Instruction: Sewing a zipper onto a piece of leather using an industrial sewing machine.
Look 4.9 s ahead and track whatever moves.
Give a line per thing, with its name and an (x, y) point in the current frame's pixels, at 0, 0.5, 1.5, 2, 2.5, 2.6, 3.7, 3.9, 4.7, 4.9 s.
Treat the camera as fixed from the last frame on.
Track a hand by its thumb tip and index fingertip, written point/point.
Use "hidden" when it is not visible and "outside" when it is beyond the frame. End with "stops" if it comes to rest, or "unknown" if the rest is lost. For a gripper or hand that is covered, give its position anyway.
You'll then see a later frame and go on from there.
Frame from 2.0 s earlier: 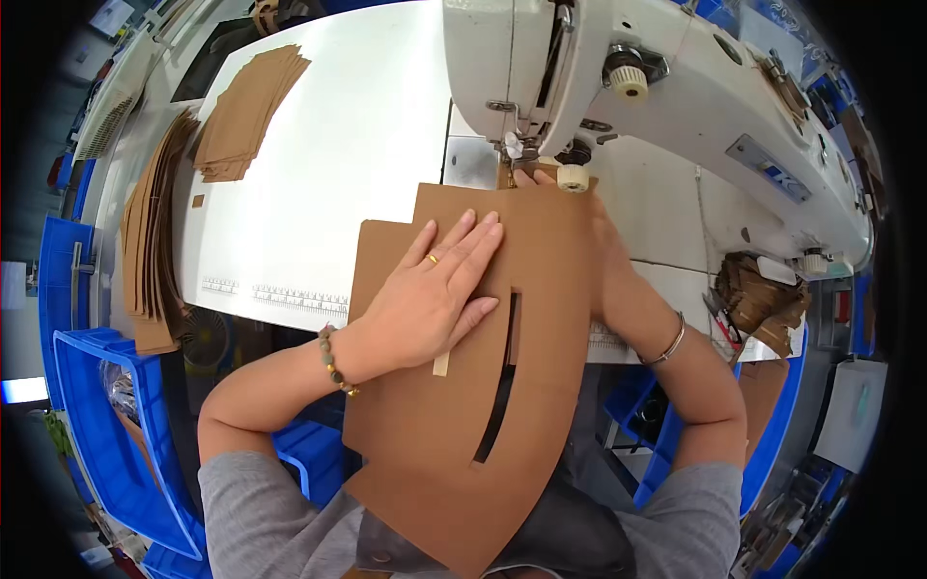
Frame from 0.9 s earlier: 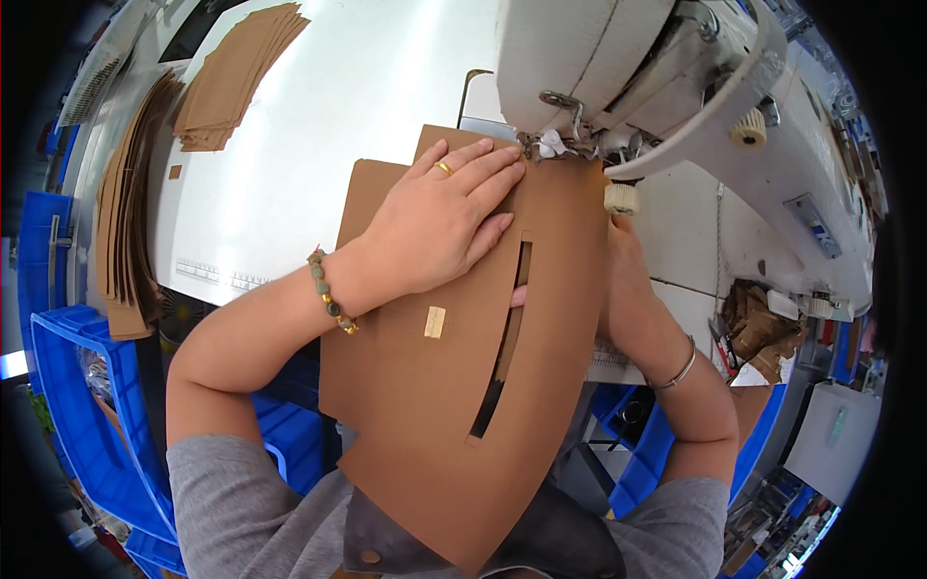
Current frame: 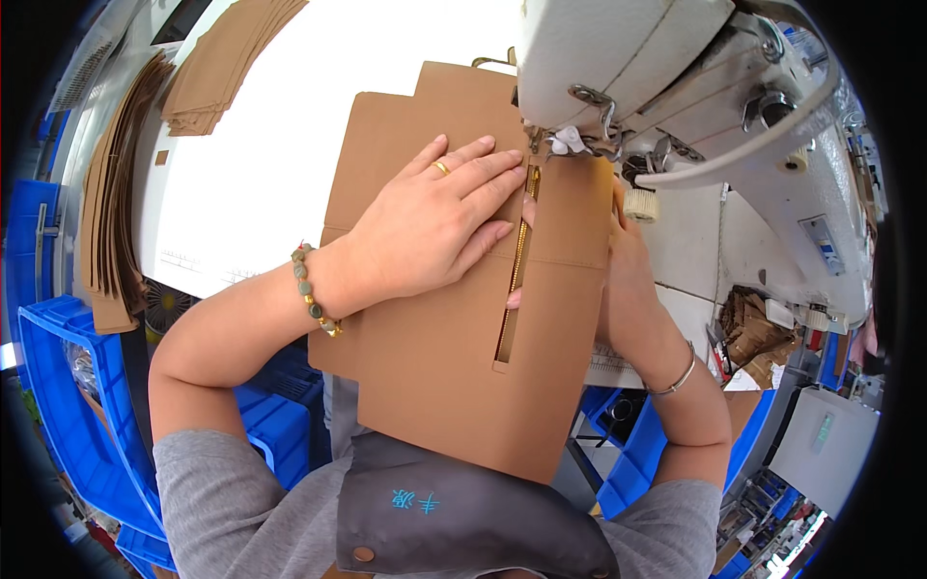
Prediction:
left hand: (495, 225)/(520, 169) (488, 217)/(521, 176) (481, 214)/(519, 180) (489, 211)/(522, 179) (502, 231)/(521, 181) (502, 233)/(520, 181) (512, 232)/(526, 179) (512, 230)/(525, 178) (517, 247)/(523, 177) (518, 248)/(522, 179)
right hand: (510, 293)/(528, 205) (511, 291)/(527, 204) (511, 288)/(528, 212) (531, 273)/(530, 210) (602, 223)/(603, 193) (611, 212)/(618, 187) unknown

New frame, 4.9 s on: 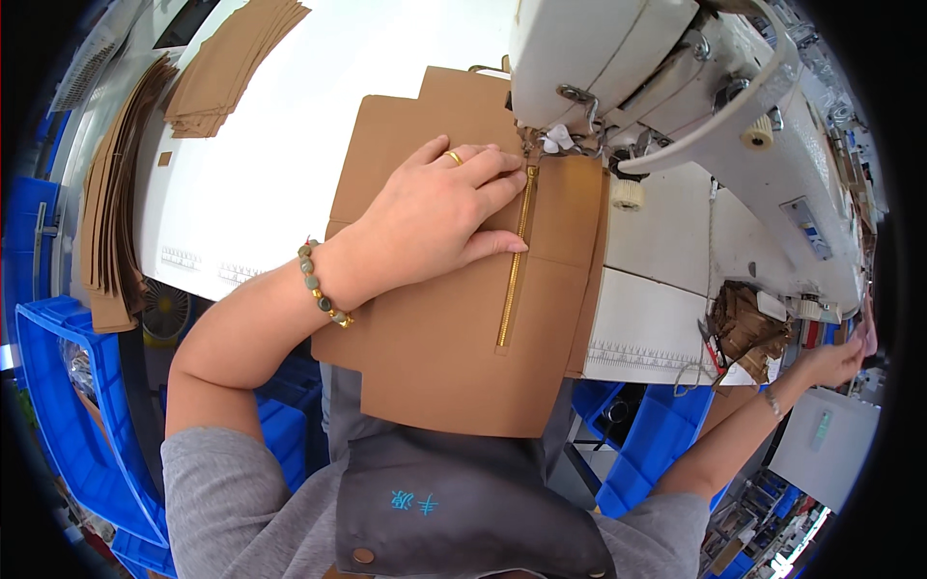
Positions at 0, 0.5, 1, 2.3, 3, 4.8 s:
brown leather panel with slot: (461, 253) (463, 248) (463, 247) (459, 252) (462, 237) (473, 215)
gold zipper on brown backing: (517, 258) (515, 254) (514, 254) (510, 258) (513, 245) (526, 216)
left hand: (513, 247)/(516, 181) (511, 241)/(518, 172) (508, 245)/(515, 173) (498, 254)/(518, 195) (505, 236)/(521, 177) (447, 328)/(466, 286)
right hand: (856, 341)/(859, 330) (667, 210)/(668, 204) (653, 144)/(642, 169) (522, 242)/(532, 181) (526, 225)/(537, 170) (570, 343)/(586, 333)

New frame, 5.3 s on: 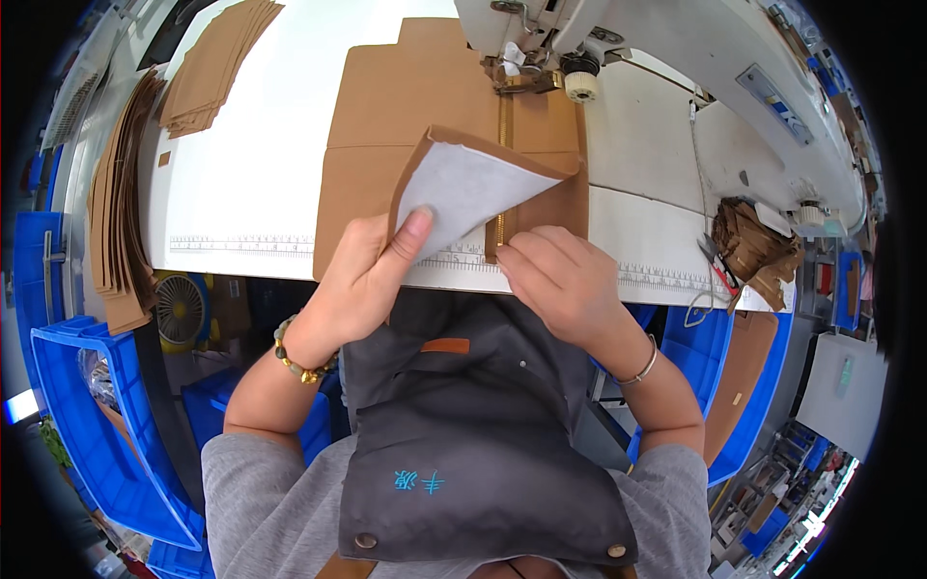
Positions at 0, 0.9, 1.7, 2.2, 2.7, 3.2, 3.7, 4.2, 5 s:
brown leather panel with slot: (449, 145) (456, 167) (455, 170) (456, 170) (455, 170) (454, 170) (453, 170) (454, 126) (456, 109)
gold zipper on brown backing: (505, 142) (506, 163) (505, 167) (505, 166) (503, 170) (503, 170) (505, 168) (504, 127) (504, 113)
left hand: (423, 212)/(431, 223) (471, 302)/(499, 256) (497, 351)/(497, 261) (478, 292)/(495, 260) (490, 271)/(490, 169) (494, 271)/(490, 156) (492, 270)/(492, 157) (491, 211)/(490, 107) (488, 195)/(489, 104)
right hand: (508, 272)/(505, 252) (520, 305)/(514, 269) (584, 293)/(589, 284) (511, 289)/(515, 260) (511, 221)/(506, 161) (513, 231)/(504, 159) (518, 240)/(517, 164) (511, 203)/(512, 141) (511, 207)/(512, 131)

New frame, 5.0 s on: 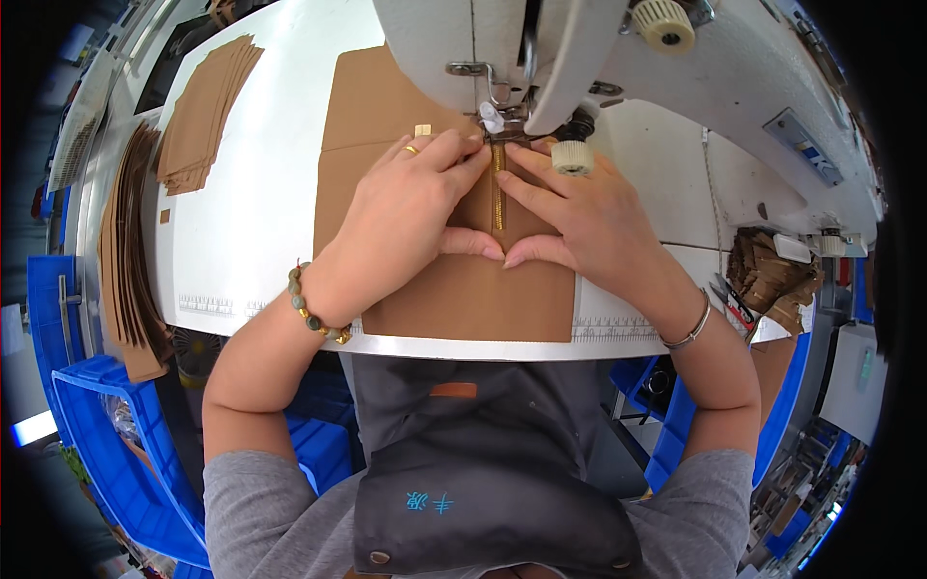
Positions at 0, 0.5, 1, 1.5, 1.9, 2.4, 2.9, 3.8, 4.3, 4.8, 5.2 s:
brown leather panel with slot: (446, 159) (446, 157) (446, 137) (445, 126) (444, 124) (434, 105) (431, 105) (431, 98) (430, 96) (542, 155) (568, 176)
gold zipper on brown backing: (498, 159) (496, 157) (497, 150) (499, 153) (498, 154) hidden hidden hidden hidden (601, 131) (586, 159)
left hand: (487, 250)/(481, 149) (487, 269)/(481, 189) (486, 244)/(487, 170) (483, 263)/(482, 185) (486, 269)/(491, 189) (490, 230)/(488, 151) (489, 230)/(490, 159) (492, 215)/(489, 145) (492, 212)/(484, 150) (484, 211)/(486, 157) (477, 228)/(480, 157)
right hand: (511, 260)/(508, 179) (513, 283)/(513, 217) (509, 268)/(512, 198) (512, 265)/(508, 189) (513, 271)/(507, 189) (514, 233)/(512, 160) (513, 233)/(512, 179) (513, 221)/(512, 170) (515, 218)/(516, 174) (506, 258)/(521, 215) (496, 271)/(496, 223)

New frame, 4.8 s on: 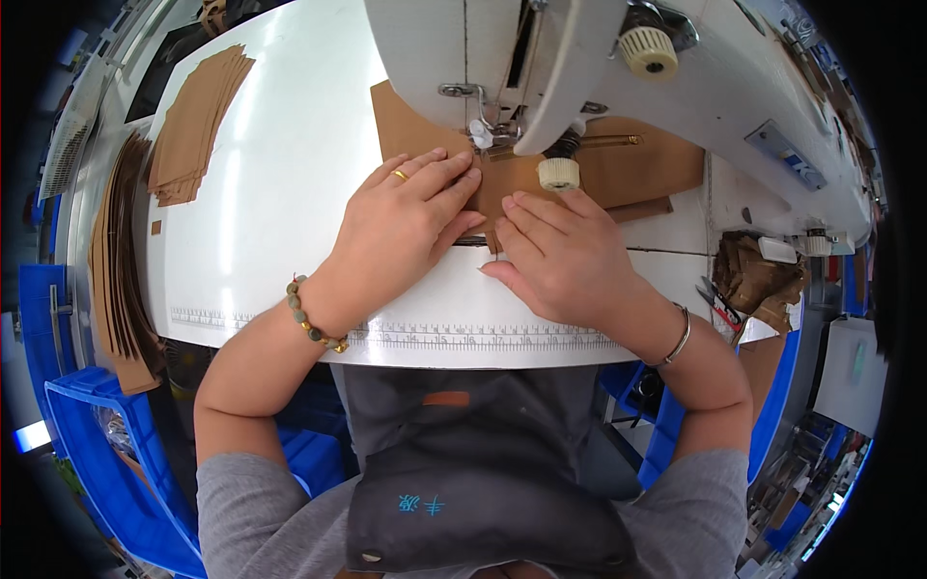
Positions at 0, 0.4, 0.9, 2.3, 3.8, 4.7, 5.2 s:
brown leather panel with slot: (529, 166) (554, 187) (553, 194) (580, 167) (519, 159) (513, 159) (511, 162)
gold zipper on brown backing: (587, 142) (572, 169) (573, 163) (591, 164) hidden (492, 181) (501, 190)
left hand: (472, 222)/(474, 169) (465, 239)/(468, 170) (466, 227)/(467, 173) (519, 186)/(533, 156) (425, 195)/(436, 179) (426, 155)/(430, 120) (449, 116)/(448, 83)
right hand: (494, 268)/(508, 226) (484, 281)/(484, 234) (869, 224)/(871, 224) unknown

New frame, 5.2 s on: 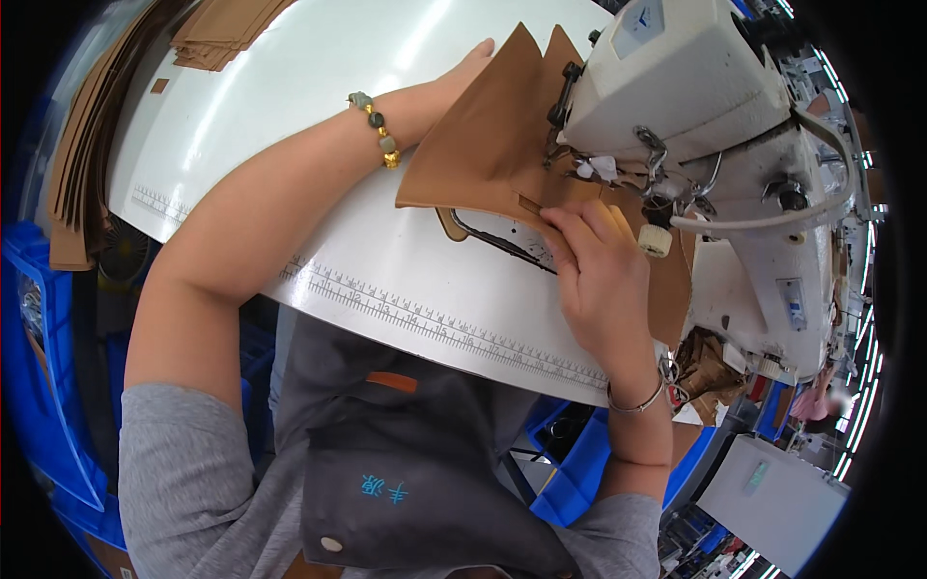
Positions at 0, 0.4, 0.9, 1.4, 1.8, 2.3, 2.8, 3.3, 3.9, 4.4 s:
brown leather panel with slot: (558, 188) (558, 190) (575, 185) (564, 195) (567, 196) (576, 188) (580, 184) (581, 182) (583, 183) (576, 175)
gold zipper on brown backing: (536, 208) (534, 206) (558, 220) (585, 236) (594, 230) (583, 195) (602, 214) stops
left hand: (515, 117)/(528, 88) (523, 112)/(533, 81) (479, 231)/(504, 187) (490, 259)/(513, 190) (496, 236)/(530, 190) (516, 222)/(537, 179) (523, 217)/(537, 183) (529, 218)/(541, 185) (529, 219)/(539, 189) (522, 221)/(535, 188)
right hand: (550, 247)/(549, 215) (539, 262)/(544, 210) (545, 229)/(563, 195) (502, 291)/(555, 219) (504, 308)/(559, 209) (527, 292)/(577, 199) (849, 352)/(847, 346) (831, 360)/(821, 352) (821, 372)/(814, 357) (810, 382)/(806, 359)

